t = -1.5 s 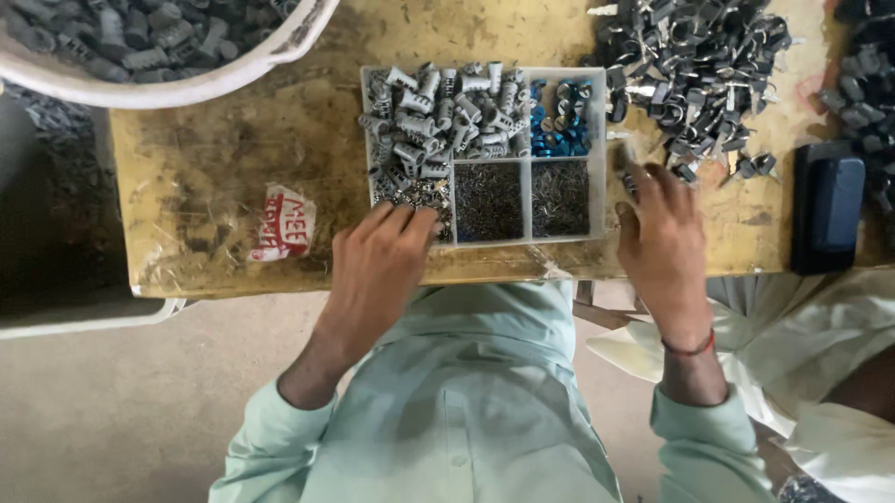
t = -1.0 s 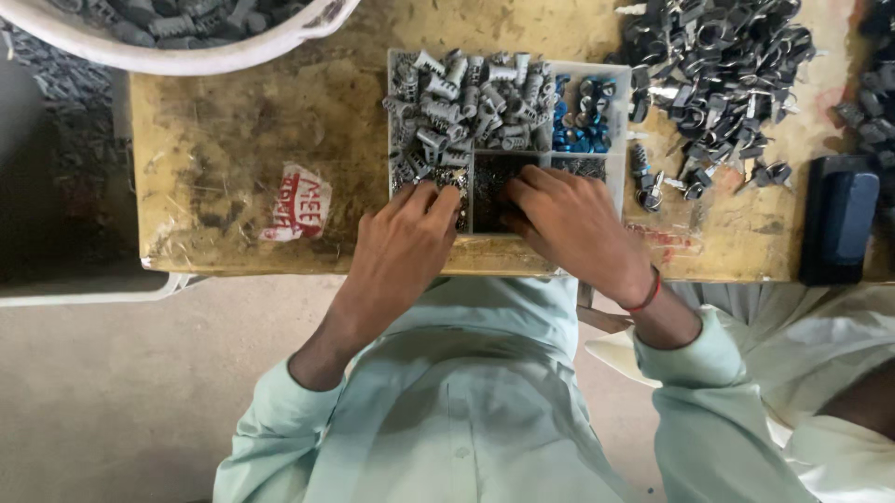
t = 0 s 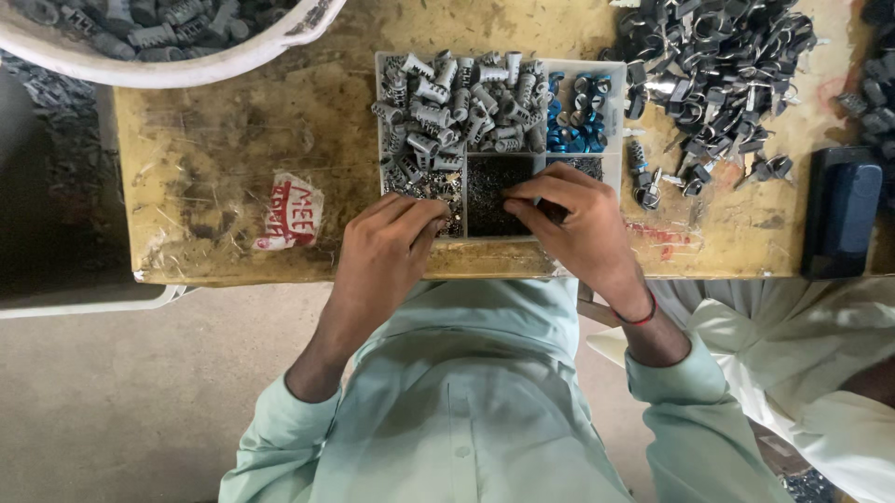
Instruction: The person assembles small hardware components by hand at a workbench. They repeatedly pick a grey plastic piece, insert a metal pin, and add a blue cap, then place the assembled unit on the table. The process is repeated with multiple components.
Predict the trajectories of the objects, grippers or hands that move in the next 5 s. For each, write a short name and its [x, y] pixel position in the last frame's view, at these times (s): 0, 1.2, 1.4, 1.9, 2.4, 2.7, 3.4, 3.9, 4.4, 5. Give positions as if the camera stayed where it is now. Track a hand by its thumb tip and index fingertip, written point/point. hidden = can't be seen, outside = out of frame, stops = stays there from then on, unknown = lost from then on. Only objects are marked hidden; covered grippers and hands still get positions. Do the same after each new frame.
left hand: [443, 221]/[442, 208] [441, 218]/[441, 203] [439, 219]/[440, 208] [435, 218]/[436, 207] [433, 213]/[438, 202] [430, 208]/[431, 196] [432, 214]/[429, 194] [425, 213]/[426, 199] [425, 217]/[427, 200] [433, 221]/[440, 205]
right hand: [516, 206]/[515, 192] [512, 211]/[513, 194] [511, 211]/[512, 194] [515, 210]/[517, 195] [516, 211]/[518, 199] [513, 214]/[516, 201] [508, 214]/[511, 202] [509, 216]/[514, 203] [516, 215]/[520, 203] [521, 219]/[525, 207]

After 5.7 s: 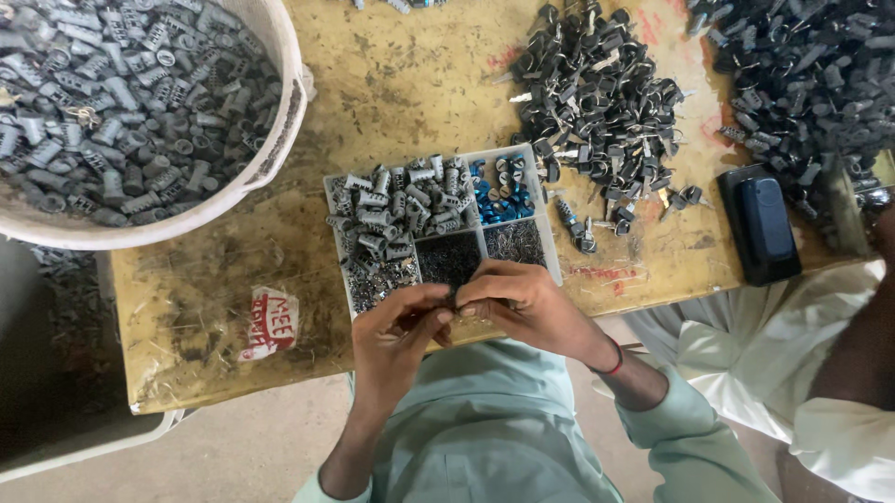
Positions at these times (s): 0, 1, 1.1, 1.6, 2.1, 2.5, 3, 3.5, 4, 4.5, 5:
tiny metal shutter piece: [450, 306] [459, 320] [458, 321] [459, 328] [458, 326] [453, 315] [459, 318] [449, 296] [470, 317] [459, 311] [446, 301]
left hand: [443, 315]/[444, 298] [447, 326]/[451, 317] [447, 325]/[450, 315] [445, 328]/[452, 323] [449, 330]/[453, 320] [448, 324]/[446, 310] [453, 328]/[457, 321] [446, 300]/[442, 294] [462, 319]/[466, 313] [452, 316]/[458, 313] [438, 302]/[447, 301]
right hand: [469, 311]/[460, 300] [476, 321]/[465, 313] [475, 323]/[463, 315] [473, 332]/[470, 323] [470, 334]/[467, 324] [470, 325]/[466, 315] [470, 326]/[465, 306] [517, 263]/[519, 248] [481, 330]/[484, 314] [486, 329]/[470, 311] [481, 291]/[471, 274]

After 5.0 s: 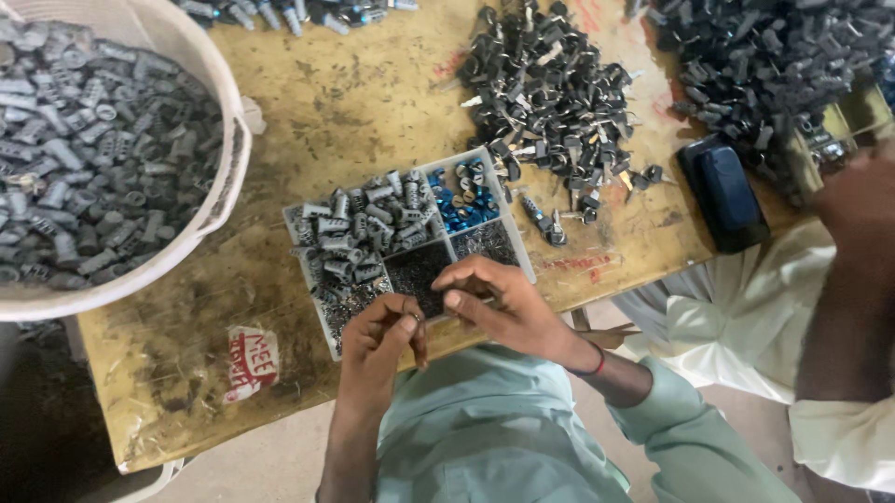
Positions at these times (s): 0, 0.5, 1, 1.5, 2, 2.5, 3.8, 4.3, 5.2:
grey slotted lock cylinder: hidden hidden hidden hidden [413, 277] [423, 322] [425, 338] [422, 343] [421, 346]
tiny metal shutter piece: [418, 317] [418, 332] [418, 320] [416, 322] [414, 320] [416, 327] [424, 339] hidden hidden
left hand: [410, 319]/[420, 317] [416, 338]/[423, 336] [410, 323]/[414, 319] [412, 326]/[415, 320] [407, 324]/[413, 321] [411, 330]/[410, 335] [417, 345]/[413, 349] [416, 349]/[412, 353] [409, 353]/[405, 361]
right hand: [448, 303]/[436, 288] [431, 331]/[424, 321] [476, 238]/[472, 227] [419, 218]/[417, 199] [428, 287]/[404, 267] [444, 323]/[418, 309] [454, 334]/[420, 327] [469, 349]/[424, 336] [472, 354]/[423, 341]

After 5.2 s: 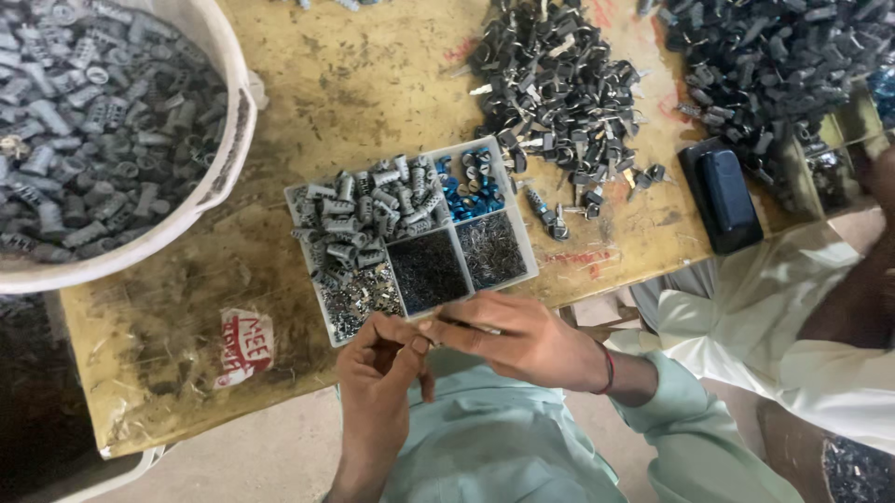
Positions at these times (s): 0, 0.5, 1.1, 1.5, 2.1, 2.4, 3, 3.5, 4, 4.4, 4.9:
grey slotted lock cylinder: [431, 333] [431, 330] [436, 305] [436, 306] [437, 303] [437, 302] [439, 301] [440, 299] [439, 298] [437, 299] [447, 296]
blue cap: hidden hidden hidden hidden hidden hidden hidden [480, 169] [481, 165] [498, 168] [492, 268]
left hand: [415, 341]/[411, 348] [434, 342]/[426, 323] [439, 314]/[437, 296] [437, 312]/[437, 297] [438, 312]/[436, 296] [437, 311]/[436, 296] [438, 311]/[437, 295] [437, 309]/[436, 294] [439, 309]/[438, 296] [434, 308]/[434, 296] [437, 324]/[446, 311]
right hand: [481, 343]/[434, 328] [447, 354]/[428, 316] [473, 189]/[474, 184] [479, 190]/[478, 187] [476, 180]/[478, 178] [485, 172]/[477, 159] [483, 180]/[475, 162] [484, 177]/[480, 158] [483, 176]/[481, 154] [495, 173]/[492, 153] [502, 284]/[488, 260]

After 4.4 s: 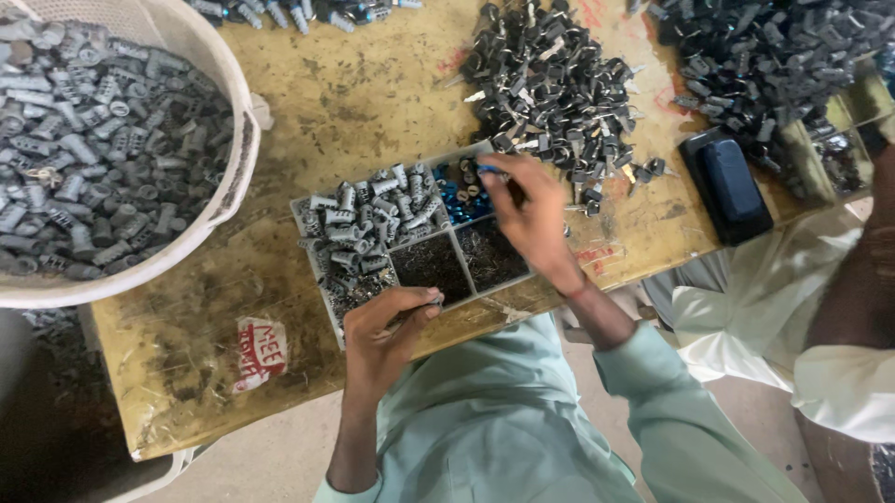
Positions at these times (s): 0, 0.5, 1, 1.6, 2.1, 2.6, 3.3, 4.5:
black keys with attached grey lock cylinder: [551, 217] [551, 217] [551, 217] [551, 217] [551, 217] [542, 228] [549, 227] [482, 277]
grey slotted lock cylinder: [435, 299] [443, 295] [461, 321] [461, 333] [460, 333] [438, 317] [444, 319] [430, 332]
blue cap: [488, 170] [484, 266] [470, 316] [467, 329] [472, 330] [450, 315] [454, 316] [443, 329]
left hand: [433, 308]/[432, 296] [436, 323]/[441, 310] [450, 360]/[462, 331] [451, 355]/[461, 337] [470, 338]/[463, 318] [453, 326]/[449, 304] [450, 324]/[448, 304] [446, 338]/[437, 324]
right hand: [486, 176]/[481, 156] [494, 281]/[479, 258] [482, 313]/[475, 308] [475, 329]/[469, 316] [515, 323]/[501, 304] [562, 250]/[564, 230] [553, 249]/[551, 217] [459, 364]/[458, 309]

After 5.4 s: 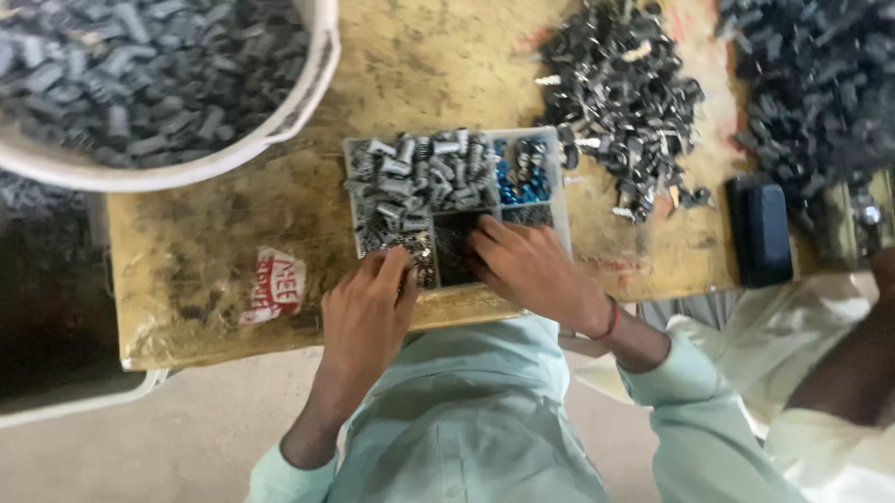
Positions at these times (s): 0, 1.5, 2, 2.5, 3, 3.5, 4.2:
tiny metal shutter piece: hidden [472, 257] [472, 265] [469, 268] [491, 282] [484, 284] [477, 269]
left hand: [408, 276]/[400, 273] [467, 266]/[465, 252] [460, 271]/[463, 258] [462, 273]/[465, 263] [476, 288]/[481, 272] [477, 288]/[480, 279] [473, 272]/[471, 269]
right hand: [484, 270]/[483, 248] [492, 258]/[487, 261] [481, 263]/[479, 264] [481, 274]/[479, 262] [505, 290]/[500, 275] [502, 285]/[492, 259] [542, 248]/[542, 231]

